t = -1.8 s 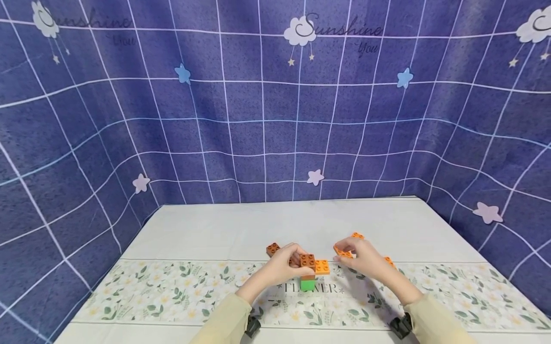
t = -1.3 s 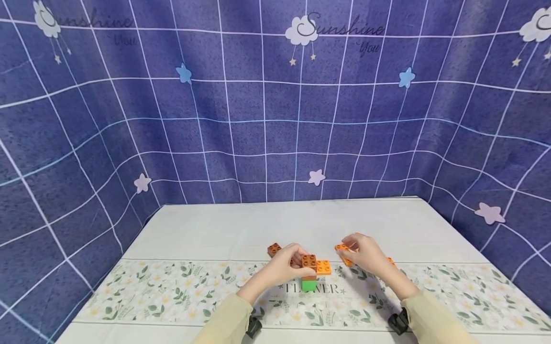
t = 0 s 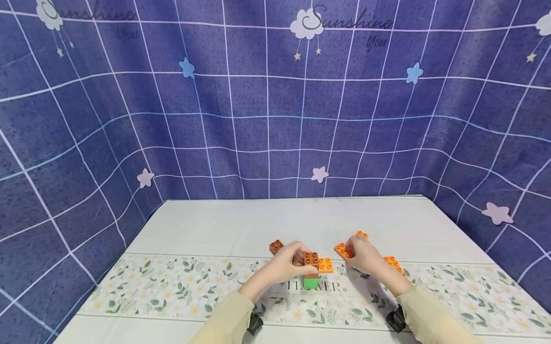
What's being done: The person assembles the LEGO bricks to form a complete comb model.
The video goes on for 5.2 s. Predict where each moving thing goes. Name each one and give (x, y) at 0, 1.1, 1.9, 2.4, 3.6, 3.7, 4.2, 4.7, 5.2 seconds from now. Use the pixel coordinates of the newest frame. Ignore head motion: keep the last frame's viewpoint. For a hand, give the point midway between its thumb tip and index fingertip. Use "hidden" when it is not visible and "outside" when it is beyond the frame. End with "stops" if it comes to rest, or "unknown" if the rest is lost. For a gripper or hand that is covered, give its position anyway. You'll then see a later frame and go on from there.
orange 2x4 LEGO plate: (344, 251) (344, 258) (345, 252) (343, 244) (328, 244) (327, 245) (322, 251) (319, 253) (319, 254)
right hand: (341, 256) (338, 260) (337, 253) (335, 245) (317, 244) (316, 245) (312, 250) (309, 253) (308, 256)

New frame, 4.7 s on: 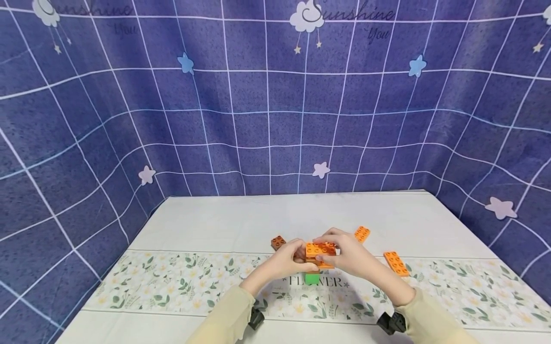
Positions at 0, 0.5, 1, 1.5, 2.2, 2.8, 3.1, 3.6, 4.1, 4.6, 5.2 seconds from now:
left hand: (307, 262) (307, 262) (308, 262) (307, 262) (308, 262) (307, 261) (306, 262) (306, 263) (308, 262) (296, 256) (292, 252)

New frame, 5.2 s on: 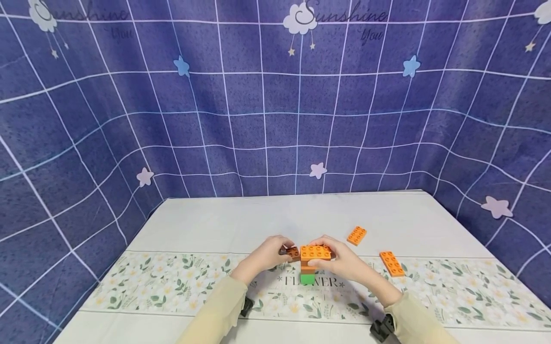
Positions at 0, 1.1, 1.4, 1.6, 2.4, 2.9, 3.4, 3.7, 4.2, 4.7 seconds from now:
brown 2x2 LEGO brick: (293, 254) (290, 257) (290, 257) (290, 258) (291, 252) (290, 249) (290, 236) (293, 236) (299, 235) (307, 243)
left hand: (288, 253) (285, 257) (286, 258) (286, 260) (288, 252) (285, 248) (285, 235) (287, 233) (294, 233) (301, 243)

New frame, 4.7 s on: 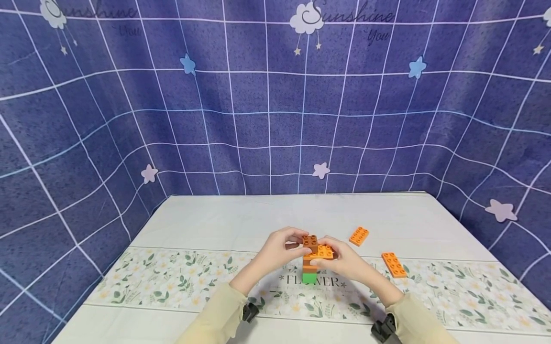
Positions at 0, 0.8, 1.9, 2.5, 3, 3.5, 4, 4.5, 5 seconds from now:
right hand: (305, 253) (306, 254) (306, 254) (306, 254) (306, 255) (309, 254) (328, 252) (351, 247) (369, 247)

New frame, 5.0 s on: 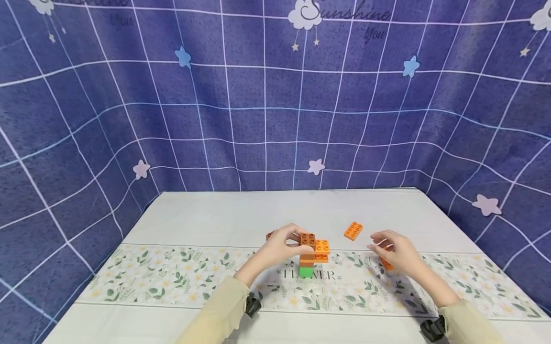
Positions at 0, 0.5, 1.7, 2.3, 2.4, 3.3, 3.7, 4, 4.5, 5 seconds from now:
orange 2x4 LEGO plate: (387, 259) (388, 259) (381, 256) (380, 251) (380, 248) (360, 236) (355, 234) (350, 231) (337, 232) (328, 231)
right hand: (364, 242) (375, 245) (375, 261) (374, 255) (374, 252) (354, 238) (348, 235) (342, 232) (330, 231) (319, 230)

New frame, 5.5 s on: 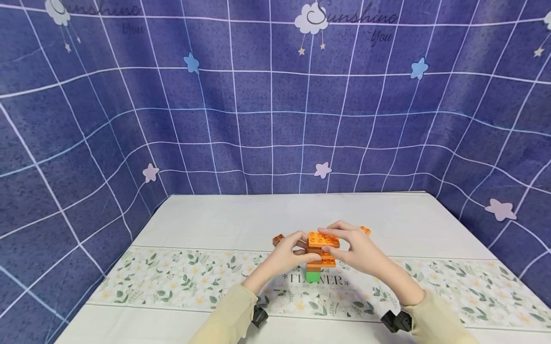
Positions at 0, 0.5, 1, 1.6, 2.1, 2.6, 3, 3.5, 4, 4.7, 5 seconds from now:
left hand: (311, 251) (311, 251) (310, 252) (311, 251) (311, 251) (310, 252) (311, 253) (310, 254) (310, 254) (298, 245) (285, 227)

